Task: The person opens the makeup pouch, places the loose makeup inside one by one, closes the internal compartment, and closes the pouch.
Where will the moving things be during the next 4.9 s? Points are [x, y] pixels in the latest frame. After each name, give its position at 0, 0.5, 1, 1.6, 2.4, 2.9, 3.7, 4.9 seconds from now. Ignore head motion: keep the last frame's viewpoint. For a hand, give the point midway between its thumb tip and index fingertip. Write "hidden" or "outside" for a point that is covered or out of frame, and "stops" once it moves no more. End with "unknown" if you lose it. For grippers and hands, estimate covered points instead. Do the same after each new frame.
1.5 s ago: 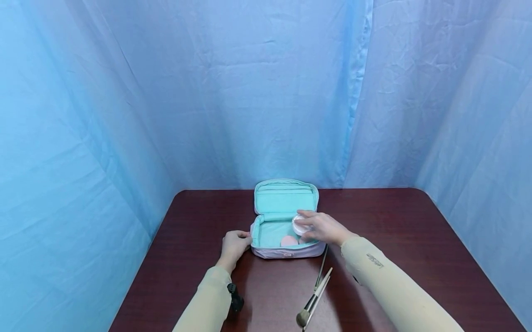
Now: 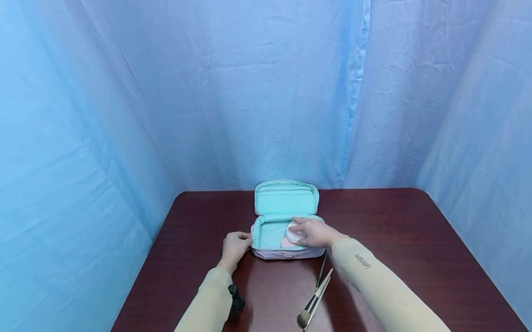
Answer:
round white and pink powder compact: [295, 231] [292, 230] [290, 230] [283, 230] [275, 234] stops
right hand: [294, 235] [292, 233] [291, 230] [290, 229] [282, 238] [282, 238] [303, 233] [323, 239]

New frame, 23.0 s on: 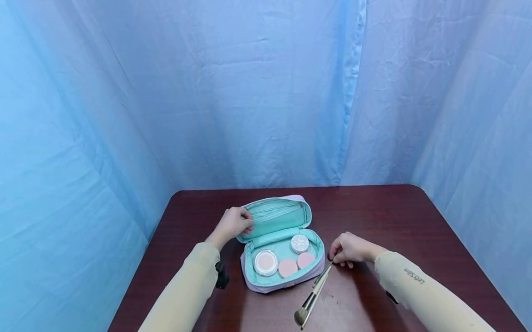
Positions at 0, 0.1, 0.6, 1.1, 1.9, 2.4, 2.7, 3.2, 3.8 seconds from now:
thin gray makeup brush: [327, 268] [327, 269] [329, 270] [331, 270] [335, 261] [336, 268] [335, 264] [323, 235] [308, 216]
right hand: [335, 261] [335, 261] [338, 262] [342, 264] [341, 260] [344, 267] [342, 263] [332, 241] [316, 226]

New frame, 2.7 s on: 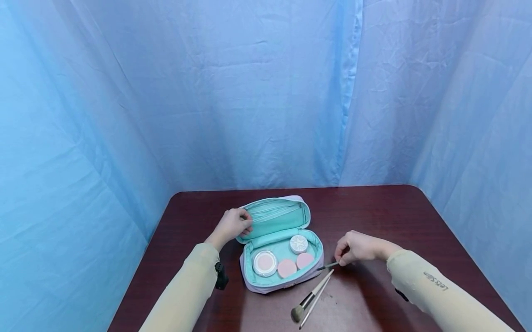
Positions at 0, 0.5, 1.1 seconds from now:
thin gray makeup brush: [334, 264] [322, 236] [307, 216]
right hand: [341, 263] [331, 241] [315, 226]

